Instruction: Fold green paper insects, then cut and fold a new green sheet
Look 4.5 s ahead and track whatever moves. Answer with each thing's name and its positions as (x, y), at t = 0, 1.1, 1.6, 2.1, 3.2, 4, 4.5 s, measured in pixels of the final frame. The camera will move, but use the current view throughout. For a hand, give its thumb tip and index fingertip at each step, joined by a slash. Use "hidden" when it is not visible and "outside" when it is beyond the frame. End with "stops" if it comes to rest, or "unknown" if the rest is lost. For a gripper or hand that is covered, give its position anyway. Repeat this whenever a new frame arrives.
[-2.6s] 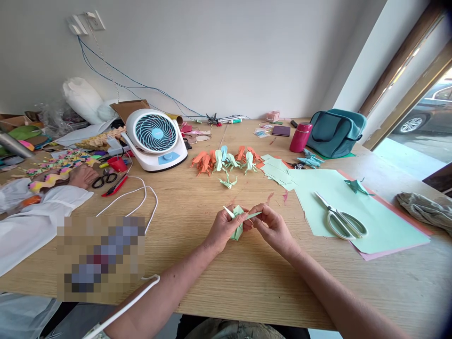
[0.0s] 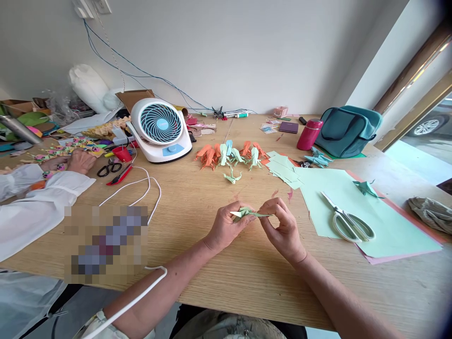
light green origami insect: (245, 213) (241, 217) (241, 219) (243, 221) stops
left hand: (256, 216)/(254, 216) (253, 218)/(254, 218) (257, 225)/(255, 221) (257, 226)/(256, 222) (258, 228)/(261, 222) (259, 230)/(257, 227) (257, 228)/(255, 226)
right hand: (262, 215)/(259, 218) (258, 217)/(259, 223) (258, 219)/(257, 224) (257, 222)/(257, 226) (258, 223)/(261, 229) (257, 227)/(258, 233) (255, 226)/(257, 231)

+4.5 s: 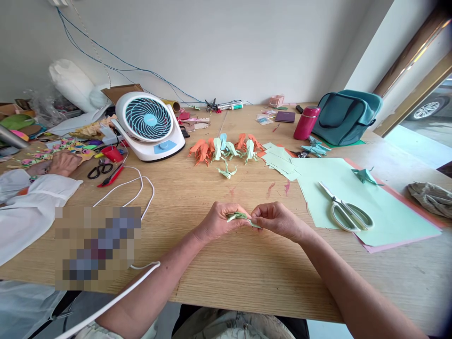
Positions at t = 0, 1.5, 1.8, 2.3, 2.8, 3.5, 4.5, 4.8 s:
left hand: (252, 224)/(250, 222) (253, 217)/(250, 215) (254, 216)/(249, 216) (252, 217)/(248, 216) stops
right hand: (249, 221)/(253, 226) (249, 213)/(255, 215) (251, 213)/(257, 215) (251, 213)/(255, 214) (250, 211)/(256, 209) (254, 213)/(255, 213) (251, 213)/(252, 217) (251, 213)/(253, 217)

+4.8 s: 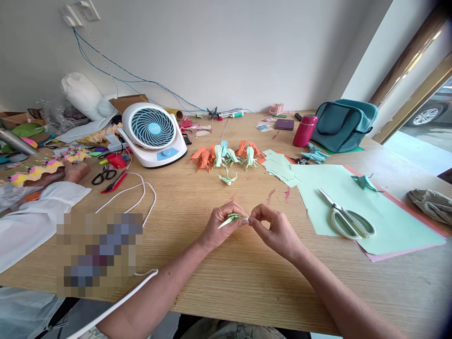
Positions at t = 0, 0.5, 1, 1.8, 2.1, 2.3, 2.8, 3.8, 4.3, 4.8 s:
right hand: (251, 220)/(252, 224) (248, 218)/(252, 221) (249, 217)/(256, 215) (250, 218)/(255, 215) (249, 218)/(255, 215) (251, 220)/(254, 216) (251, 220)/(253, 214) (250, 218)/(253, 225) stops

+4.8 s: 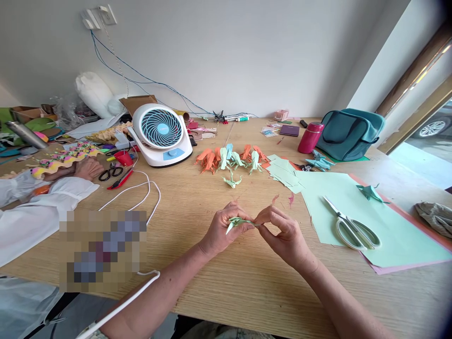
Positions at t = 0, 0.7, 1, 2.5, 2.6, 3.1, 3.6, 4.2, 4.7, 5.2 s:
light green origami insect: (237, 221) (236, 226) (236, 226) (239, 222) (238, 222) (238, 223) (242, 221) (251, 216) stops
left hand: (257, 225)/(254, 225) (255, 226)/(252, 226) (253, 225)/(250, 224) (251, 221)/(253, 220) (250, 219)/(252, 220) (251, 222)/(252, 224) (250, 221)/(249, 214) (254, 221)/(246, 210) (257, 223)/(249, 222) (253, 219)/(246, 221)
right hand: (261, 224)/(256, 228) (260, 223)/(258, 227) (257, 224)/(255, 226) (261, 220)/(261, 225) (257, 223)/(258, 224) (257, 225)/(260, 232) (258, 222)/(258, 224) (254, 222)/(256, 215) (259, 216)/(258, 217) (255, 219)/(260, 223)

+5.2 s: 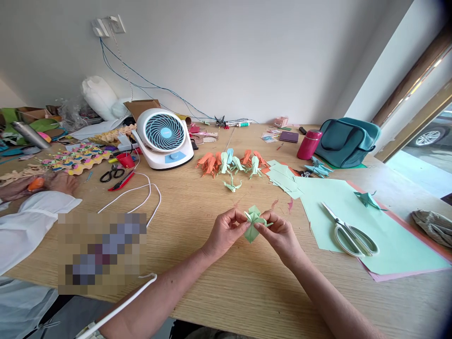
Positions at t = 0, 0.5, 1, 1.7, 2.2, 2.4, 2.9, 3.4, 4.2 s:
left hand: (253, 223)/(246, 226) (254, 228)/(248, 223) (251, 222)/(249, 220) (249, 222)/(250, 220) (246, 222)/(249, 221) (243, 223)/(246, 222) stops
right hand: (255, 223)/(259, 227) (252, 224)/(260, 230) (247, 228)/(253, 231) (250, 225)/(257, 231) (249, 227)/(255, 233) (250, 229)/(255, 235) (250, 228)/(252, 231) (251, 224)/(252, 229) (254, 223)/(257, 230)

